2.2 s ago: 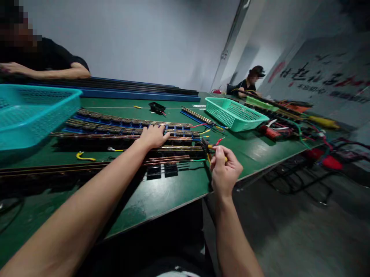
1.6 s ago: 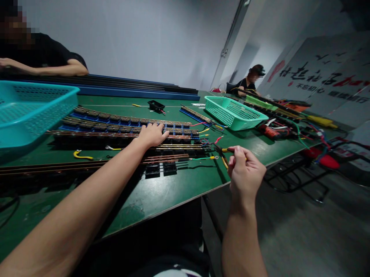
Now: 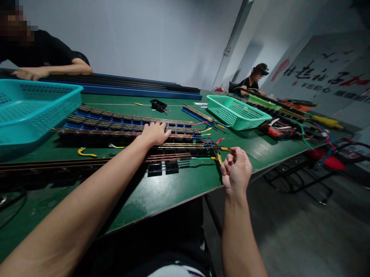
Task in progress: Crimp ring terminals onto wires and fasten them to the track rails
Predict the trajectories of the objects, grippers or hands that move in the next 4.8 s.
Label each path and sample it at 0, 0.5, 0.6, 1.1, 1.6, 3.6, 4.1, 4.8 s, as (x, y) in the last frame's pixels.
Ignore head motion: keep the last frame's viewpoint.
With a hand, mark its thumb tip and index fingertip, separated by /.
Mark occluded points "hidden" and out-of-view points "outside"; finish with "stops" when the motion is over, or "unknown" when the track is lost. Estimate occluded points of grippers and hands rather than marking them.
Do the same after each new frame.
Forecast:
yellow-handled pliers: (220, 153) (221, 171) (218, 175) (203, 176) (208, 174) (202, 122) (195, 128) (207, 126)
left hand: (171, 131)/(164, 127) (171, 131)/(165, 127) (171, 131)/(165, 127) (171, 131)/(165, 127) (171, 131)/(165, 127) (171, 127)/(164, 121) (166, 127)/(158, 122) (166, 127)/(156, 122)
right hand: (238, 148)/(232, 150) (238, 176)/(234, 172) (231, 178)/(227, 175) (195, 192)/(194, 195) (206, 183)/(205, 188) (197, 117)/(195, 127) (188, 124)/(188, 132) (215, 114)/(212, 121)

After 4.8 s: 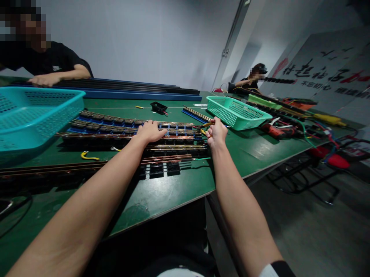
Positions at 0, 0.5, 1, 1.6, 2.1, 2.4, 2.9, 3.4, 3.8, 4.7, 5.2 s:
yellow-handled pliers: (208, 127) (212, 136) (211, 135) (212, 137) (213, 138) (208, 141) (196, 144) (214, 138) (212, 140) (207, 148) (198, 153)
right hand: (215, 115)/(212, 121) (223, 125)/(217, 131) (219, 125)/(209, 130) (208, 131)/(207, 131) (210, 133)/(212, 131) (206, 138)/(207, 133) (195, 146)/(193, 146) (212, 135)/(213, 134) (220, 131)/(221, 134) (206, 142)/(204, 147) (192, 152)/(192, 156)

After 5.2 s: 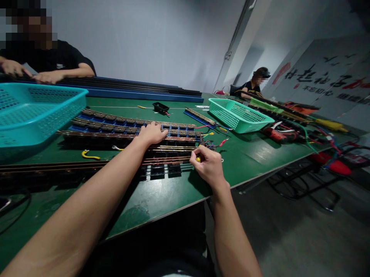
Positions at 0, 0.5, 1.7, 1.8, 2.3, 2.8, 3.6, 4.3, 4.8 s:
yellow-handled pliers: (199, 155) (209, 152) (226, 159) (226, 156) (216, 159) (220, 158) (228, 162) (221, 177) (213, 173)
right hand: (194, 155)/(194, 158) (206, 147)/(204, 147) (240, 155)/(233, 154) (239, 152)/(233, 152) (211, 157)/(210, 161) (220, 154)/(216, 155) (243, 161)/(237, 160) (245, 176)/(236, 176) (225, 174)/(218, 174)

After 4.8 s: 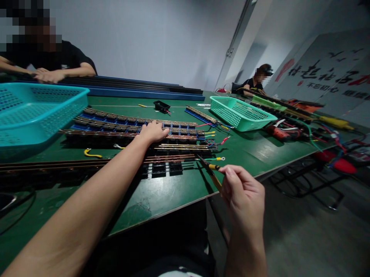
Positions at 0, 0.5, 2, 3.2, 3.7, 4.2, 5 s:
yellow-handled pliers: (214, 171) (207, 178) (208, 125) (194, 130) (200, 127) (208, 128) (218, 135)
right hand: (227, 172)/(220, 173) (201, 190)/(200, 192) (213, 114)/(208, 118) (191, 131)/(193, 135) (195, 123)/(194, 128) (216, 114)/(209, 122) (229, 129)/(225, 126)

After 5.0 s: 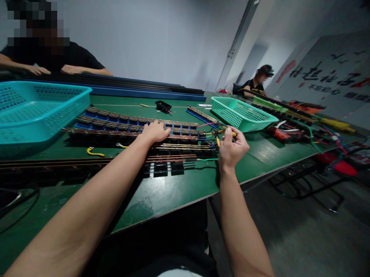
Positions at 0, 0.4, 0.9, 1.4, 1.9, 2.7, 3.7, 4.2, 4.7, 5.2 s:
yellow-handled pliers: (220, 135) (219, 137) (216, 135) (208, 139) (219, 137) (206, 152) (203, 154) (201, 156) (203, 153) (211, 146)
right hand: (231, 129)/(227, 126) (228, 132)/(225, 129) (219, 127)/(214, 134) (204, 133)/(203, 140) (230, 130)/(224, 131) (201, 148)/(199, 153) (198, 151)/(196, 154) (195, 154)/(196, 159) (197, 151)/(196, 155) (223, 137)/(218, 139)

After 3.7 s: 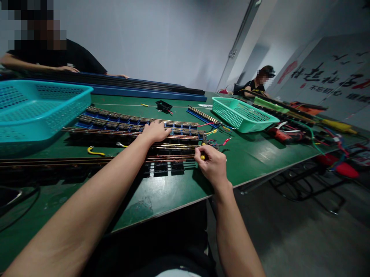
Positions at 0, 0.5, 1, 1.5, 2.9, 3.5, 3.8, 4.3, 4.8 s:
yellow-handled pliers: (203, 155) (202, 157) (203, 153) (211, 147) (226, 154) (223, 159) (220, 160) (224, 155) (226, 155)
right hand: (198, 151)/(196, 154) (195, 154)/(197, 160) (197, 151)/(196, 155) (224, 138)/(218, 139) (241, 149)/(234, 147) (218, 155)/(216, 160) (213, 158)/(211, 160) (232, 149)/(226, 152) (245, 146)/(239, 152)

